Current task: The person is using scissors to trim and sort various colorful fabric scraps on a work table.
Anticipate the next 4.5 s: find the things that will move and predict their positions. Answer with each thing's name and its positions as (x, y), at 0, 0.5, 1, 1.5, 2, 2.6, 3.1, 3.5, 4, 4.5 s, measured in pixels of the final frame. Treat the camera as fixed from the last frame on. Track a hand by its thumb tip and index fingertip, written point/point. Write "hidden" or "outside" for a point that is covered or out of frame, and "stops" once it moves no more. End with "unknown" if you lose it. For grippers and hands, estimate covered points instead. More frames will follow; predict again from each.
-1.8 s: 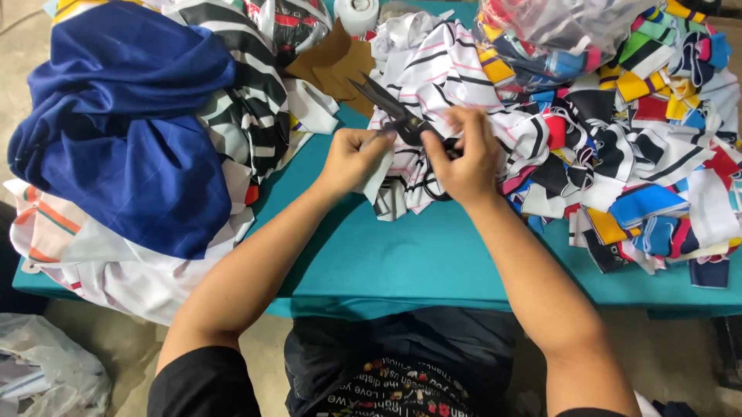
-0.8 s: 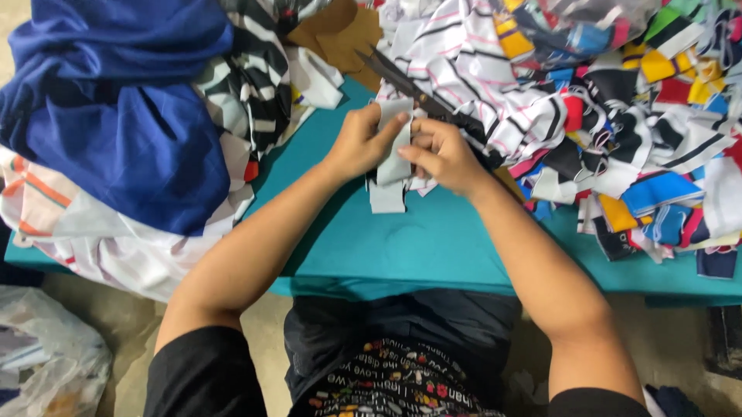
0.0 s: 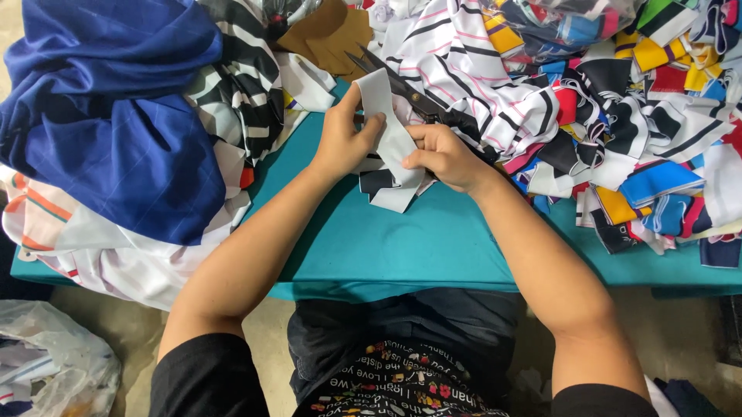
black and white fabric strip: (392, 141) (396, 146) (396, 145) (414, 154) (419, 161) (421, 157) (423, 155) (420, 164) (403, 155) (405, 164)
left hand: (379, 115)/(377, 100) (373, 128)/(371, 92) (354, 100)/(357, 69) (368, 112)/(377, 86) (405, 137)/(412, 114) (387, 136)/(404, 146) (408, 130)/(400, 139) (405, 130)/(399, 163) (407, 105)/(393, 136) (405, 144)/(392, 157)
right hand: (398, 161)/(392, 156) (408, 159)/(393, 155) (410, 165)/(398, 165) (416, 123)/(407, 141) (406, 130)/(403, 139) (434, 96)/(402, 132) (419, 111)/(417, 124) (421, 116)/(417, 117) (409, 107)/(404, 100) (388, 171)/(392, 158)

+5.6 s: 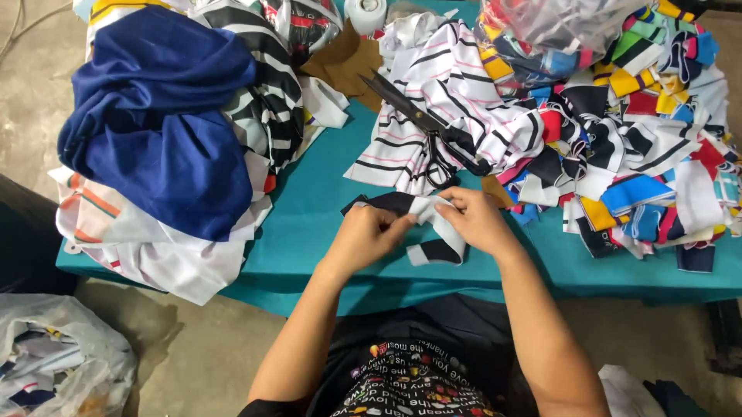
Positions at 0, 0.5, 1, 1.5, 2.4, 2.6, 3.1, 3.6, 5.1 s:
black and white fabric strip: (423, 218) (439, 222) (412, 216) (414, 197) (441, 216) (441, 219) (443, 215) (444, 215) (458, 219)
left hand: (410, 209)/(394, 239) (403, 211)/(409, 205) (360, 227)/(369, 220) (363, 196)/(364, 189) (444, 218)/(454, 210) (461, 213)/(471, 210) (464, 205)/(463, 202) (473, 203)/(457, 214) (503, 196)/(509, 184)
right hand: (434, 209)/(432, 198) (468, 230)/(462, 223) (454, 213)/(453, 204) (471, 211)/(467, 208) (473, 212)/(473, 199) (474, 213)/(474, 201) (474, 209)/(472, 203) (475, 208)/(474, 199) (491, 202)/(497, 200)

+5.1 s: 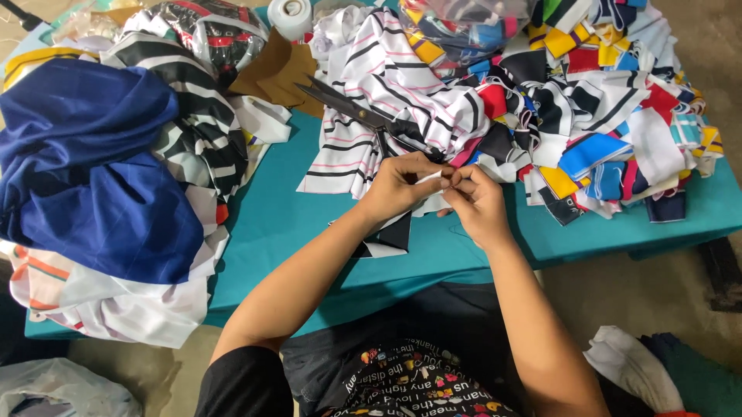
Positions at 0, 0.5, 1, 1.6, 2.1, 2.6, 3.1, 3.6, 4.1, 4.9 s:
black and white fabric strip: (412, 213) (410, 217) (401, 228) (410, 206) (411, 216) (408, 213) (400, 204) (363, 199) (356, 164) (354, 162)
left hand: (448, 183)/(452, 170) (451, 189)/(431, 178) (456, 210)/(437, 177) (440, 175)/(438, 161) (446, 182)/(434, 182) (439, 190)/(429, 191) (400, 207)/(396, 204) (291, 218)/(286, 223) (287, 179)/(278, 183) (295, 176)/(287, 159)
right hand: (444, 189)/(449, 186) (446, 182)/(444, 188) (436, 190)/(437, 193) (454, 175)/(450, 177) (448, 177)/(447, 184) (451, 182)/(449, 193) (455, 180)/(444, 187) (465, 161)/(456, 163) (438, 131)/(433, 135) (429, 139)/(431, 128)

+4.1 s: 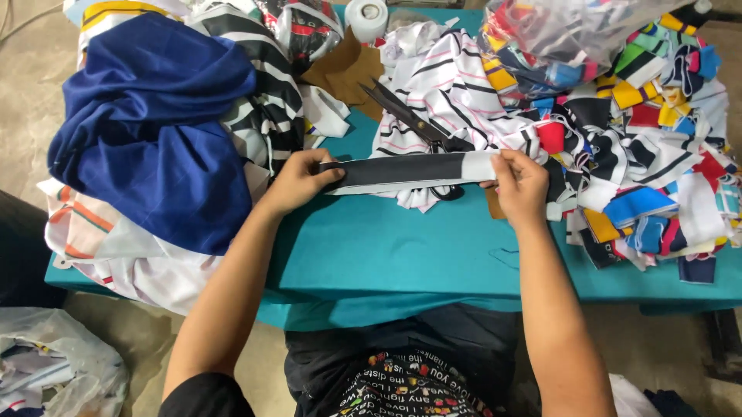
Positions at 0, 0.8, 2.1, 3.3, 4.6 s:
black and white fabric strip: (412, 171) (411, 169) (415, 179) (409, 170) (347, 187)
left hand: (341, 172)/(332, 175) (350, 171)/(345, 153) (340, 185)/(335, 171) (336, 182)/(334, 180) (335, 180)/(339, 179)
right hand: (497, 155)/(491, 157) (488, 161)/(492, 150) (492, 161)/(493, 152) (489, 149)/(490, 145) (363, 182)/(352, 168)

